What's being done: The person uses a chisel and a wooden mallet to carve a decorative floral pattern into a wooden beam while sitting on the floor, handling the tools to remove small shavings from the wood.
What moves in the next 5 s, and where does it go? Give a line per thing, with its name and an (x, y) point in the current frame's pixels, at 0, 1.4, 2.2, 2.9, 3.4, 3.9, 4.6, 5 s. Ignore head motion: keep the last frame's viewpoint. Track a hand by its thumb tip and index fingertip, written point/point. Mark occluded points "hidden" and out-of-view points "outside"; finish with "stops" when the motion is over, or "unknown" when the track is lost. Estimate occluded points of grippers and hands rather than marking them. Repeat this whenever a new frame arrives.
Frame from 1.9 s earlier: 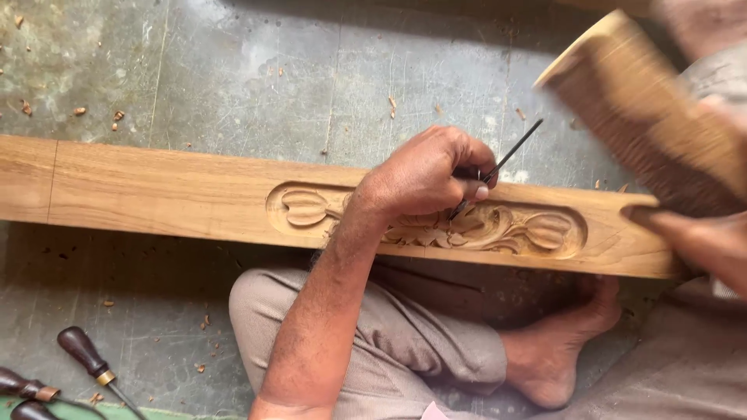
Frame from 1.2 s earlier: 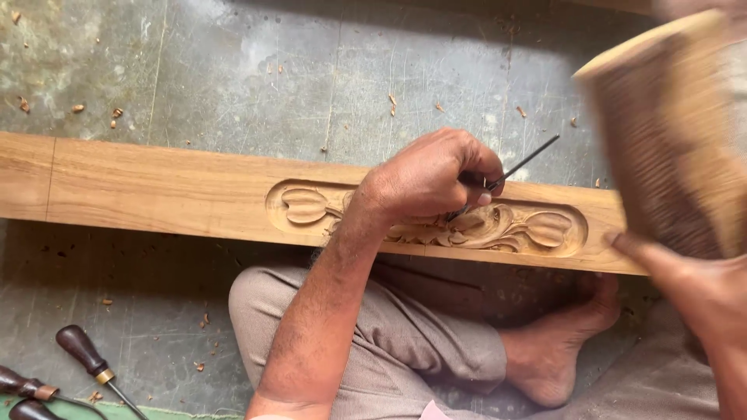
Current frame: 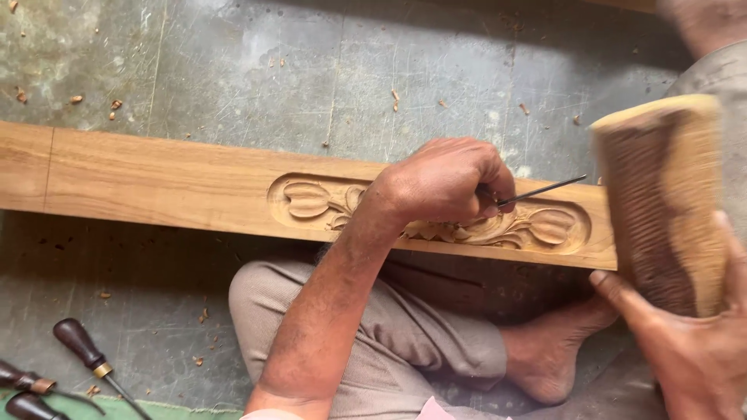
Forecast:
two-tone wooden mallet: (663, 208) (672, 170) (702, 95) (646, 140) (712, 108) (706, 120) (647, 172) (686, 170)
thin metal chisel: (517, 198) (515, 156) (517, 159) (511, 164) (516, 164) (517, 168) (517, 180) (519, 186)
left hand: (489, 214)/(508, 207) (508, 183)/(509, 169) (507, 184)/(509, 173) (503, 188)/(506, 176) (505, 191)/(509, 178) (505, 195)/(508, 183) (502, 204)/(506, 195) (504, 208)/(512, 198)
right hand: (597, 277)/(684, 219) (615, 246)/(681, 182) (635, 194)/(650, 160) (641, 212)/(686, 150) (634, 212)/(671, 167) (647, 217)/(656, 213) (632, 238)/(670, 208) (626, 246)/(671, 208)

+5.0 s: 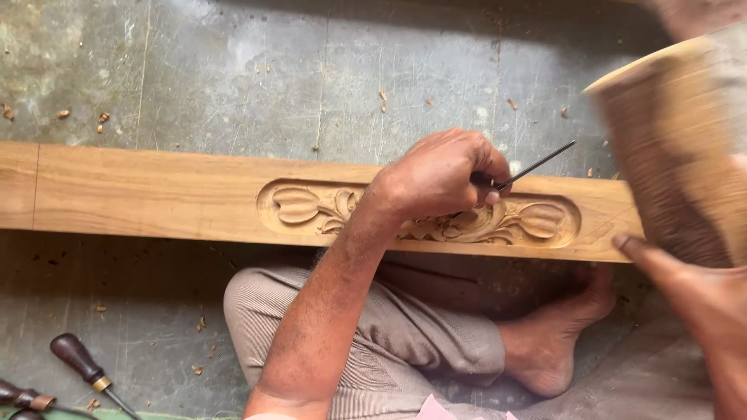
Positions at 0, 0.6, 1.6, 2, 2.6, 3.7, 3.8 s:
two-tone wooden mallet: (677, 157) (690, 185) (657, 224) (615, 235) (639, 241) (633, 237) (634, 236)
thin metal chisel: (511, 180) (514, 189) (514, 208) (509, 209) hidden hidden hidden
left hand: (497, 202)/(505, 192) (490, 208)/(508, 198) (486, 213)/(507, 211) (475, 211)/(500, 213) (408, 190)/(415, 191) (464, 292)/(456, 296) (476, 303)/(469, 310)
right hand: (620, 236)/(664, 196) (604, 257)/(657, 233) (580, 286)/(660, 233) (564, 294)/(648, 237) (584, 299)/(640, 250) (584, 297)/(627, 243) (586, 298)/(628, 242)

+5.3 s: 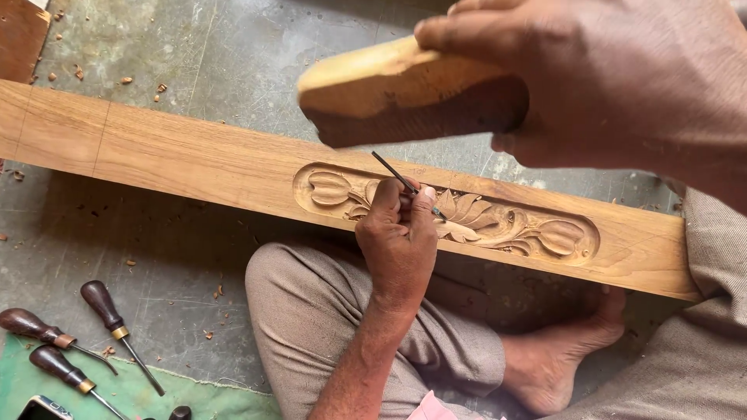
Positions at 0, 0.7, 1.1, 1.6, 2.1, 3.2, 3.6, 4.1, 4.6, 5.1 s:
two-tone wooden mallet: (414, 93) (424, 65) (447, 81) (465, 61) (491, 33) (538, 48) (541, 87) (601, 70) (618, 108) (585, 137)
thin metal chisel: (409, 186) (419, 175) (427, 172) (432, 168) (439, 165) (451, 166) (458, 167) (470, 171) (484, 185) (415, 187)
left hand: (425, 192)/(423, 195) (435, 183)/(431, 188) (444, 181)/(438, 183) (446, 181)/(443, 183) (449, 181)/(446, 181) (461, 183)/(458, 182) (464, 186)/(461, 184) (473, 192)/(471, 188) (479, 206)/(482, 198) (434, 190)/(431, 190)
right hand: (499, 129)/(432, 32) (512, 118)/(468, 21) (525, 124)/(482, 16) (528, 127)/(497, 22) (539, 128)/(546, 34) (556, 130)/(572, 36) (559, 141)/(574, 47) (591, 158)/(608, 68) (605, 195)/(635, 95) (584, 223)/(615, 118)

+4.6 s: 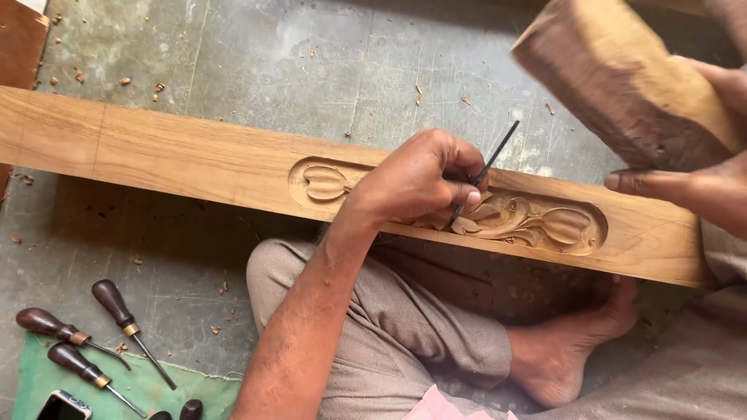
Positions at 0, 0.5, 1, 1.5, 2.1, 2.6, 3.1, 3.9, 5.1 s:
two-tone wooden mallet: (624, 87) (589, 120) (484, 76) (445, 51) (434, 77) (450, 58) (481, 24) (483, 45) (532, 28)
thin metal chisel: (483, 174) (412, 178) (414, 178) (418, 178) (421, 175) (431, 167) (438, 164) (443, 166) (460, 162)
left hand: (478, 196)/(482, 188) (432, 181)/(428, 181) (431, 184)/(427, 182) (434, 183)/(430, 179) (440, 180)/(436, 180) (448, 175)/(445, 177) (451, 177)/(450, 180) (455, 180)/(453, 181) (470, 179)/(468, 176)
right hand: (611, 180)/(644, 73) (590, 210)/(621, 98) (533, 155)/(519, 19) (515, 138)/(506, 26) (517, 112)/(459, 15) (536, 118)/(509, 14) (539, 112)/(567, 17) (536, 120)/(533, 11) (565, 116)/(583, 26)

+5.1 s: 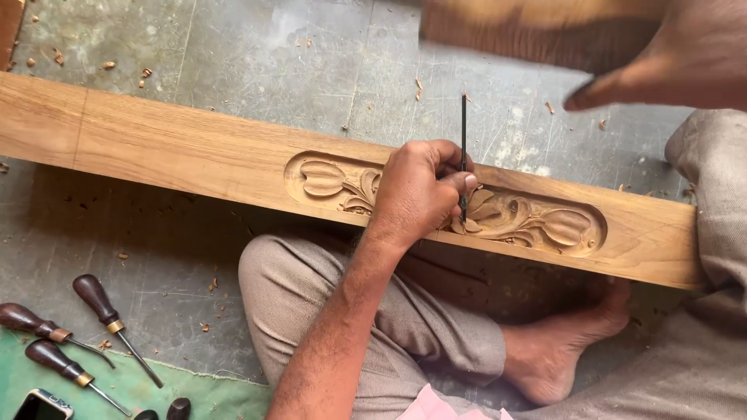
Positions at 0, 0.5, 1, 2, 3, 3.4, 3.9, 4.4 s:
two-tone wooden mallet: (539, 26) (564, 57) (577, 37) (632, 211) (637, 205) (665, 187) (655, 153) (628, 122)
thin metal chisel: (463, 159) (469, 161) (466, 167) (510, 189) (512, 196) (510, 183) (497, 173) (482, 164)
left hand: (473, 177)/(470, 174) (476, 183)/(473, 176) (472, 180)/(475, 173) (492, 211)/(511, 205) (488, 213)/(504, 207) (494, 207)/(500, 197) (487, 197)/(486, 188) (471, 186)/(471, 182)
right hand: (569, 116)/(590, 27) (599, 132)/(604, 26) (584, 115)/(627, 7) (609, 292)/(617, 247) (602, 278)/(629, 236) (604, 262)/(614, 251) (595, 237)/(629, 199) (605, 212)/(638, 168)

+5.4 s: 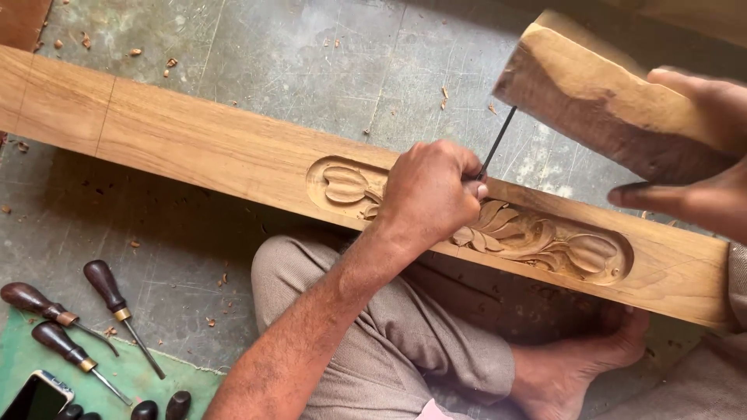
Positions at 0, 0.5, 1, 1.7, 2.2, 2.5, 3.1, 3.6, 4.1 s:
two-tone wooden mallet: (613, 107) (658, 62) (650, 114) (649, 237) (664, 234) (692, 221) (682, 200) (692, 176) (666, 150)
thin metal chisel: (484, 167) (475, 165) (433, 117) (520, 191) (527, 205) (528, 206) (525, 197) (514, 186) (506, 181)
left hand: (486, 188)/(479, 186) (479, 181)/(475, 181) (437, 136)/(439, 138) (504, 211)/(517, 208) (505, 229)/(521, 215) (503, 227)/(520, 215) (494, 216)/(497, 212) (493, 208)/(490, 208) (485, 202)/(488, 200)
right hand: (611, 185)/(624, 121) (594, 166)/(609, 92) (613, 224)/(640, 207) (611, 316)/(635, 260) (619, 304)/(634, 267) (616, 311)/(637, 269) (597, 280)/(667, 221) (627, 248)/(639, 248) (614, 241)/(655, 206)

